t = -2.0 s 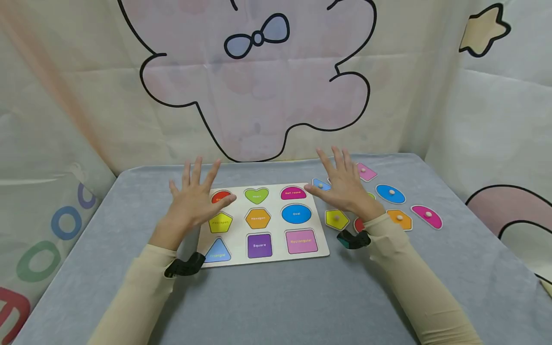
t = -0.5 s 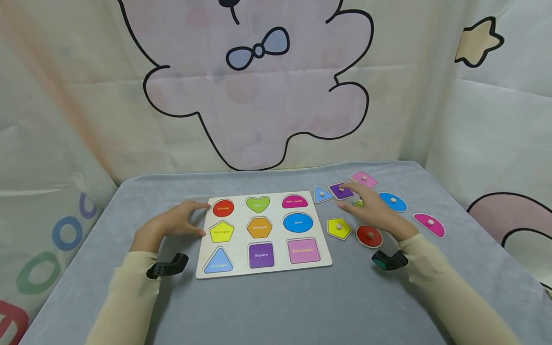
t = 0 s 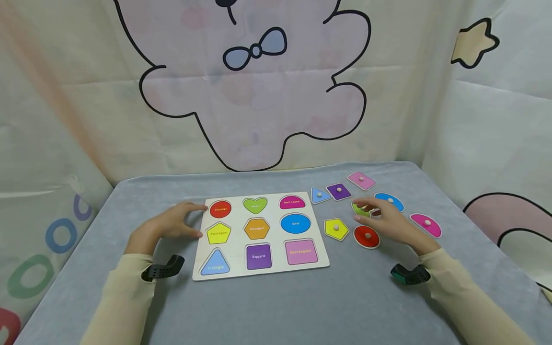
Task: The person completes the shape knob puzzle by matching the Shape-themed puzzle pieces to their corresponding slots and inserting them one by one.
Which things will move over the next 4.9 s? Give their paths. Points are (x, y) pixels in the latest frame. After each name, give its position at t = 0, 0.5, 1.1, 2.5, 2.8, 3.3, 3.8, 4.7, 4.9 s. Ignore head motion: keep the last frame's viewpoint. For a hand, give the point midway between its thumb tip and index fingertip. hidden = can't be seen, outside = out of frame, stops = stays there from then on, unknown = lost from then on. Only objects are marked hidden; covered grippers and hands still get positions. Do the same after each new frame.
red circle puzzle piece: (367, 237) (367, 237) (365, 235) (354, 224) (342, 216) (321, 206) (302, 203) (267, 198) (261, 199)
right hand: (358, 212) (368, 229) (371, 236) (361, 225) (349, 218) (327, 207) (308, 204) (272, 199) (265, 200)

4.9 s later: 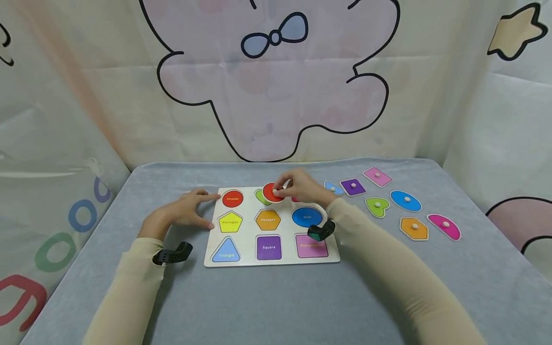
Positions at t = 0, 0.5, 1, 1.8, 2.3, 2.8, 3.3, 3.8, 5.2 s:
red circle puzzle piece: (273, 193) (262, 195) (250, 195) (243, 196) (236, 196) stops
right hand: (277, 193) (265, 195) (254, 196) (247, 197) (239, 195) (234, 197) (234, 199) (233, 199) (244, 196)

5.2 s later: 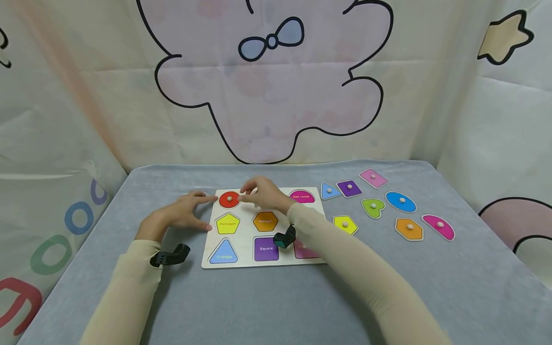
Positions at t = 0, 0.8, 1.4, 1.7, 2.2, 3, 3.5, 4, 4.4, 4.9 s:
right hand: (242, 197) (261, 199) (280, 196) (289, 198) (304, 201) (334, 205) (346, 206) (360, 202) (371, 203) (378, 203)

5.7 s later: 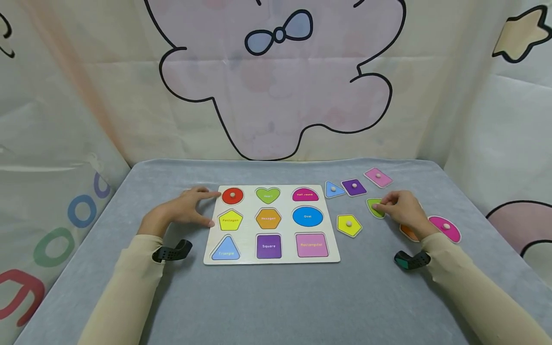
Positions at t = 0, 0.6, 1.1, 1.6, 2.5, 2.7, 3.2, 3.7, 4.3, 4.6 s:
green heart puzzle piece: (377, 207) (374, 204) (367, 203) (364, 201) (343, 196) (336, 197) (324, 198) (316, 199) (308, 197) (304, 196)
right hand: (382, 208) (380, 206) (375, 205) (372, 202) (351, 196) (345, 197) (333, 199) (325, 198) (317, 197) (313, 196)

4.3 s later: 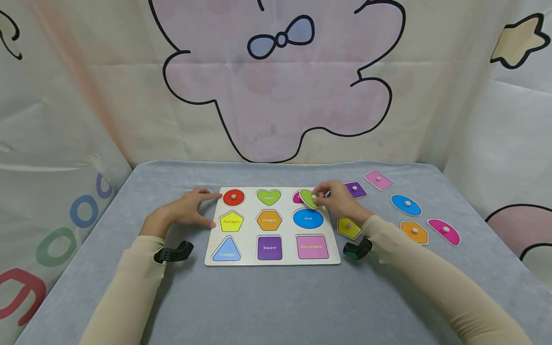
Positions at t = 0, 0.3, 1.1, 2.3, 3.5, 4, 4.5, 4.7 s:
green heart puzzle piece: (309, 198) (305, 198) (292, 197) (272, 194) (267, 196) stops
right hand: (318, 199) (313, 198) (298, 197) (279, 194) (271, 195) stops

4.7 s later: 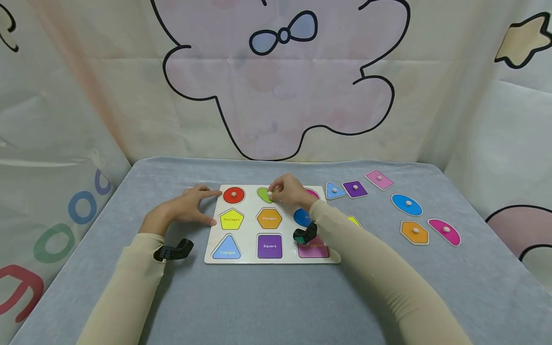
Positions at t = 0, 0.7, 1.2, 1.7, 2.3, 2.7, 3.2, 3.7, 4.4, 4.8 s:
right hand: (271, 197) (274, 185) (279, 186) (293, 188) (317, 193) (336, 197) (359, 204) (379, 208) (429, 220) (448, 230)

